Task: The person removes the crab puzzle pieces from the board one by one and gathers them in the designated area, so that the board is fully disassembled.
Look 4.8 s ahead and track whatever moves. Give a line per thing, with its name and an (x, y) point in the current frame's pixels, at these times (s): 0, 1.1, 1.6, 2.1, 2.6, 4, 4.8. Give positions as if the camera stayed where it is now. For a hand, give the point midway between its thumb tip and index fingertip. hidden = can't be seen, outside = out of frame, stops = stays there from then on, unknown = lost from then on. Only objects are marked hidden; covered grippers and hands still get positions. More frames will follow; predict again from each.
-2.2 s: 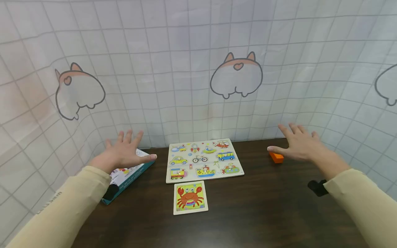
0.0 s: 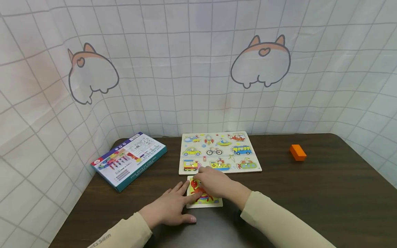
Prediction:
jigsaw corner piece with crab's left claw: (194, 183) (193, 182) (196, 181) (226, 173) (231, 177) (227, 178) (227, 178)
right hand: (196, 183) (192, 180) (195, 175) (223, 167) (228, 172) (229, 177) (227, 174)

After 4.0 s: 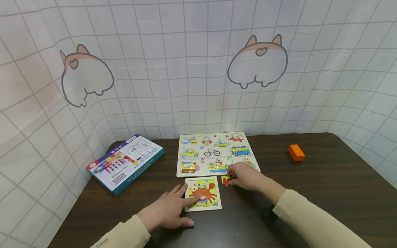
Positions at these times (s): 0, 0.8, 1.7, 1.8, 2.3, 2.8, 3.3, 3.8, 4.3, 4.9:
yellow-green jigsaw edge piece with crab's eyes: (202, 183) (202, 183) (200, 183) (200, 183) (200, 182) (201, 180) (203, 181) (215, 175) (238, 174) (238, 179)
right hand: (227, 179) (225, 176) (197, 185) (197, 185) (197, 184) (197, 182) (202, 180) (214, 175) (236, 172) (239, 178)

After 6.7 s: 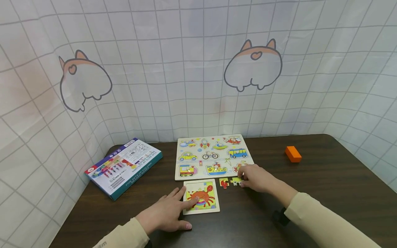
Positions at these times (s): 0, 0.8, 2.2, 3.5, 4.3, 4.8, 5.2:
jigsaw corner piece with crab's right claw: (210, 187) (210, 187) (209, 185) (242, 177) (254, 182) stops
right hand: (237, 181) (217, 185) (205, 186) (238, 172) (252, 176) (252, 180) (251, 180)

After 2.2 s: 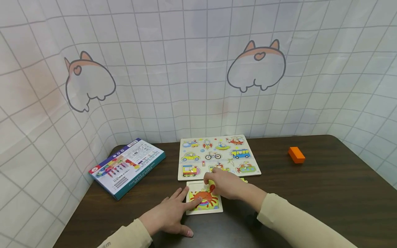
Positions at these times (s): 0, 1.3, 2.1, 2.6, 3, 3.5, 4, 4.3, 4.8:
jigsaw corner piece with crab's right claw: (212, 186) (245, 178) (257, 183) (255, 182) stops
right hand: (208, 187) (241, 173) (255, 177) (255, 180) (254, 181) (254, 181) (254, 181) (253, 180) (229, 187)

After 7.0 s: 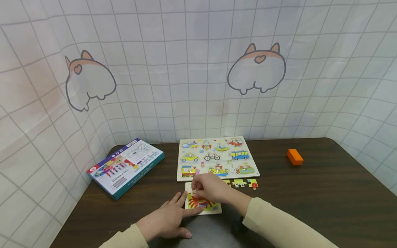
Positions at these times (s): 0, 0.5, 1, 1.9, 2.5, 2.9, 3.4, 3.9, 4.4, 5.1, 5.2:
yellow jigsaw edge piece with red crab legs: (194, 194) (210, 183) (231, 192) (230, 196) stops
right hand: (194, 191) (212, 179) (231, 187) (231, 193) (230, 195) (230, 194) (230, 193) (217, 189) (201, 193) stops

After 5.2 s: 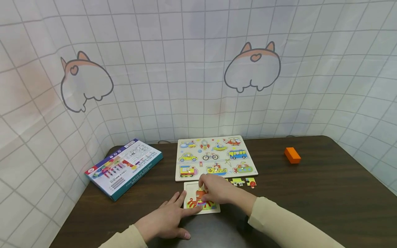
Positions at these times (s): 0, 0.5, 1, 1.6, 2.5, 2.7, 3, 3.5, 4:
orange jigsaw piece with crab's body: (200, 195) (201, 194) (205, 189) (238, 185) (241, 195) stops
right hand: (200, 191) (199, 189) (204, 186) (237, 180) (241, 189) (240, 193) stops

